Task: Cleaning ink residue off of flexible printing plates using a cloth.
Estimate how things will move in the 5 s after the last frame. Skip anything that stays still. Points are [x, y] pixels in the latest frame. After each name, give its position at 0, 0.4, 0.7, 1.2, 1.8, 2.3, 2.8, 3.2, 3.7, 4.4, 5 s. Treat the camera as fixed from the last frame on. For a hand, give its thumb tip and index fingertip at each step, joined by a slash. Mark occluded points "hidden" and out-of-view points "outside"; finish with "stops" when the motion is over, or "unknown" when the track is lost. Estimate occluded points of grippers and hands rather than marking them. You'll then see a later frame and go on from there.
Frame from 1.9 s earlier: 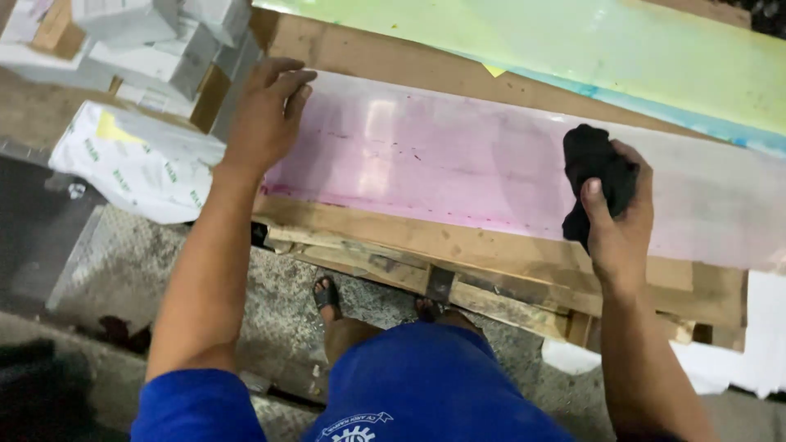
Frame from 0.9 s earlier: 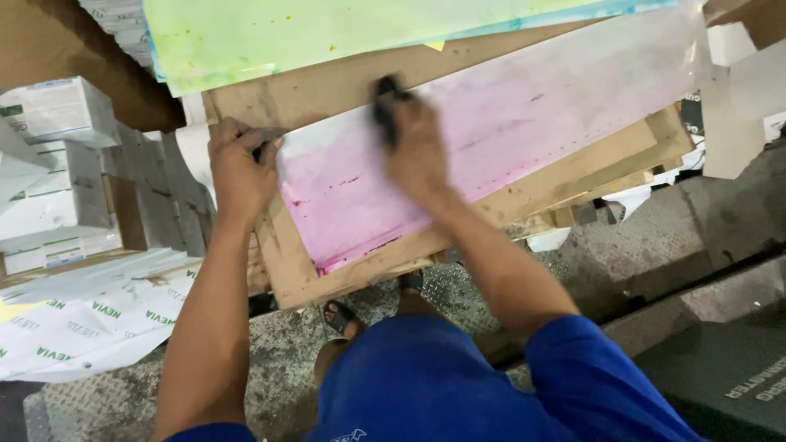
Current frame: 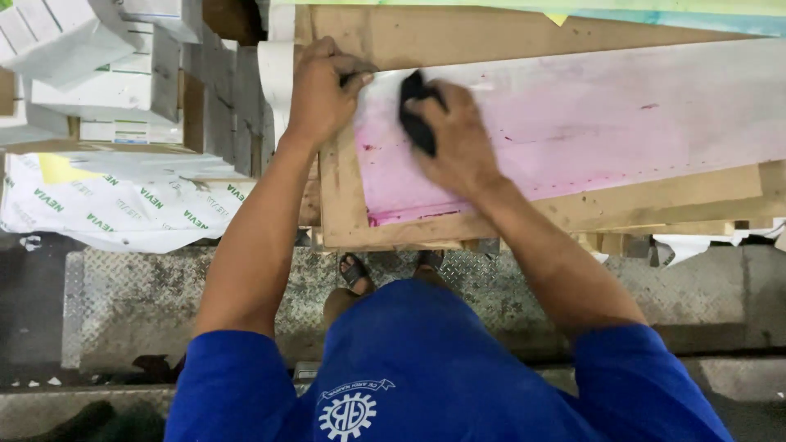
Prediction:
black cloth: [419, 110] [369, 191] [377, 214] [491, 173] [710, 134] [681, 109] [702, 89] [562, 95] [457, 132] [426, 136] [399, 150]
left hand: [362, 82]/[361, 70] [357, 84]/[356, 74] [356, 88]/[358, 79] [346, 78]/[347, 69] [340, 91]/[373, 72] [338, 102]/[376, 75] [345, 93]/[381, 67] [339, 87]/[366, 64] [348, 80]/[353, 70] [350, 83]/[350, 74] [352, 85]/[350, 77]
right hand: [411, 146]/[412, 105] [388, 226]/[357, 189] [385, 249]/[365, 213] [488, 208]/[484, 165] [688, 145]/[721, 126] [662, 121]/[688, 97] [685, 95]/[714, 74] [548, 122]/[561, 88] [455, 166]/[437, 134] [433, 171]/[407, 142] [408, 176]/[380, 147]

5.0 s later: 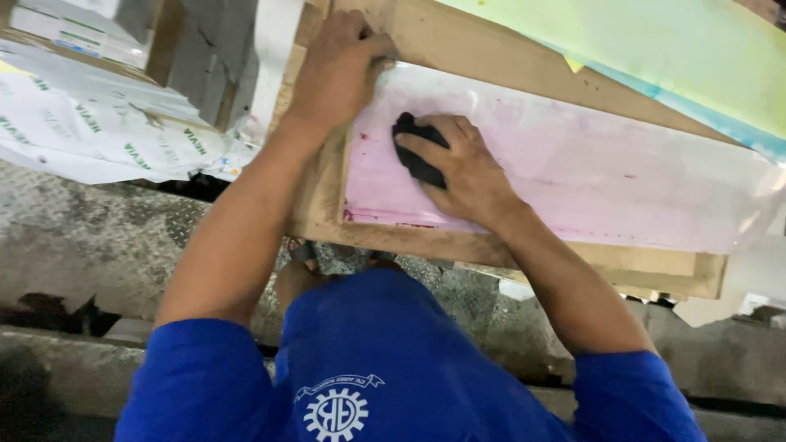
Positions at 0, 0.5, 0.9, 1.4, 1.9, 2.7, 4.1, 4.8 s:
black cloth: [420, 150] [413, 153] [396, 141] [396, 126] [396, 128] [393, 150] [369, 213] [521, 174]
right hand: [420, 180]/[402, 141] [414, 187]/[388, 150] [397, 175]/[372, 135] [395, 150]/[378, 108] [398, 152]/[379, 114] [397, 180]/[375, 142] [362, 242]/[352, 202] [510, 199]/[499, 169]

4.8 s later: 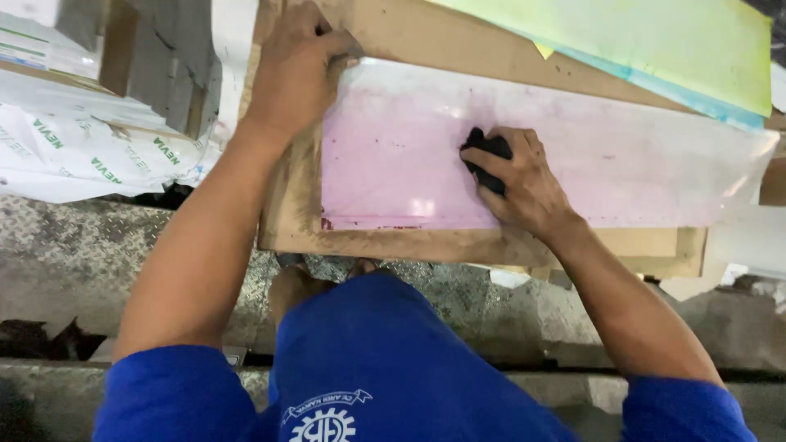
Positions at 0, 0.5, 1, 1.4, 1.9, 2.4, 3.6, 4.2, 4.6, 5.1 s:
black cloth: [486, 160] [484, 157] [484, 158] [507, 169] [501, 170] [469, 133] [642, 149] [701, 180] [494, 175] [585, 186]
pink-stained flexible printing plate: [547, 156] [547, 156] [547, 156] [547, 156] [547, 156] [547, 156] [547, 156] [547, 156] [547, 156] [564, 187]
left hand: [344, 60]/[351, 52] [337, 58]/[350, 44] [342, 58]/[350, 51] [338, 59]/[345, 48] [341, 65]/[348, 54] [334, 59]/[351, 46] [337, 62]/[352, 52] [328, 70]/[345, 64] [331, 80]/[336, 68] [487, 97]/[469, 84]
right hand: [479, 186]/[465, 156] [479, 181]/[463, 149] [487, 185]/[471, 151] [501, 195]/[485, 163] [495, 193]/[480, 163] [458, 158]/[455, 128] [615, 144]/[661, 129] [685, 160]/[718, 152] [486, 197]/[485, 169] [570, 193]/[595, 164]

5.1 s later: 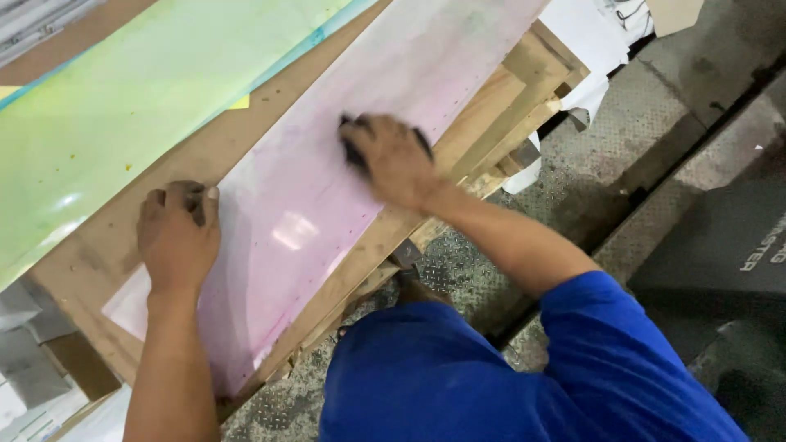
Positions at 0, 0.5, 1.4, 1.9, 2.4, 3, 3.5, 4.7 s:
black cloth: [366, 144] [333, 214] [384, 116] [595, 50] [584, 52] [448, 44] [411, 51] [372, 59]
pink-stained flexible printing plate: [356, 160] [340, 165] [307, 195] [338, 171] [333, 197] [335, 202] [333, 204] [326, 194]
left hand: [209, 195]/[194, 198] [157, 242]/[144, 252] [64, 313]/[54, 300] [101, 438]/[103, 396] [286, 346]/[272, 306] [290, 340]/[285, 305] [290, 340]/[283, 306] [284, 349]/[280, 326]
right hand: [361, 161]/[352, 123] [353, 235]/[329, 214] [394, 134]/[375, 111] [610, 2]/outside [572, 0]/outside [417, 59]/[415, 33] [383, 73]/[377, 50] [362, 95]/[358, 67]

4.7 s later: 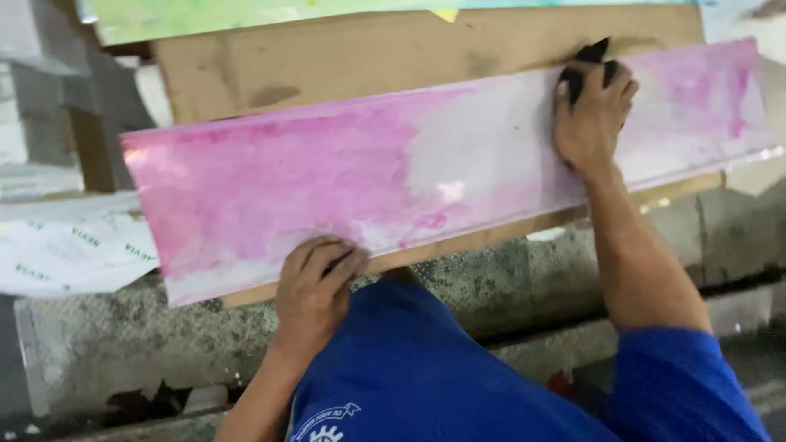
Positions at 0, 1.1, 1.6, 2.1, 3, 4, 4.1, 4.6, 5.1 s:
black cloth: [585, 74] [213, 178] [196, 181] [234, 227] [273, 176] [256, 225] [281, 169] [308, 162] [310, 168]
pink-stained flexible printing plate: [461, 162] [411, 191] [419, 180] [426, 180] [457, 196] [448, 190] [447, 196] [438, 200] [428, 208]
left hand: [343, 277]/[361, 256] [364, 288]/[364, 267] [370, 281]/[377, 261] [371, 275]/[379, 256] [396, 284]/[406, 275] [388, 287]/[398, 274] [384, 287]/[395, 272] [255, 215]/[223, 183] [260, 230]/[225, 200]
right hand: [547, 97]/[564, 71] [230, 216]/[218, 191] [213, 219]/[199, 200] [242, 237]/[224, 214] [263, 174]/[242, 149] [283, 252]/[258, 234] [286, 208]/[268, 184] [308, 183]/[289, 159] [306, 185]/[286, 160]

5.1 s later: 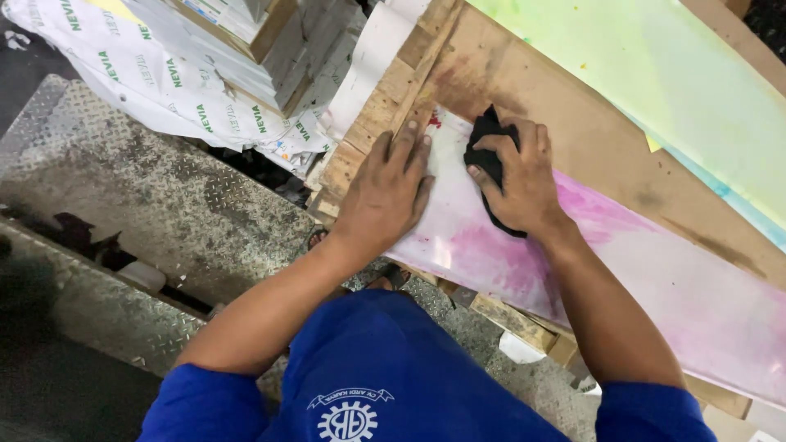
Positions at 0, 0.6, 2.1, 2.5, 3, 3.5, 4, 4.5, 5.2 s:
black cloth: [489, 160] [458, 133] [431, 110] [517, 132] [582, 162] [656, 249] [678, 268] [513, 213] [505, 251]
left hand: [428, 177]/[423, 135] [415, 167]/[397, 117] [414, 171]/[379, 122] [409, 165]/[378, 118] [403, 156]/[380, 115] [401, 152]/[392, 116] [402, 148]/[390, 115] [404, 147]/[393, 114] [394, 143]/[383, 114]
right hand: [471, 168]/[478, 139] [450, 158]/[438, 131] [415, 140]/[420, 104] [479, 142]/[496, 116] [538, 169]/[557, 150] [635, 221]/[659, 213] [668, 249]/[692, 248] [500, 236]/[509, 216] [494, 284]/[495, 257]

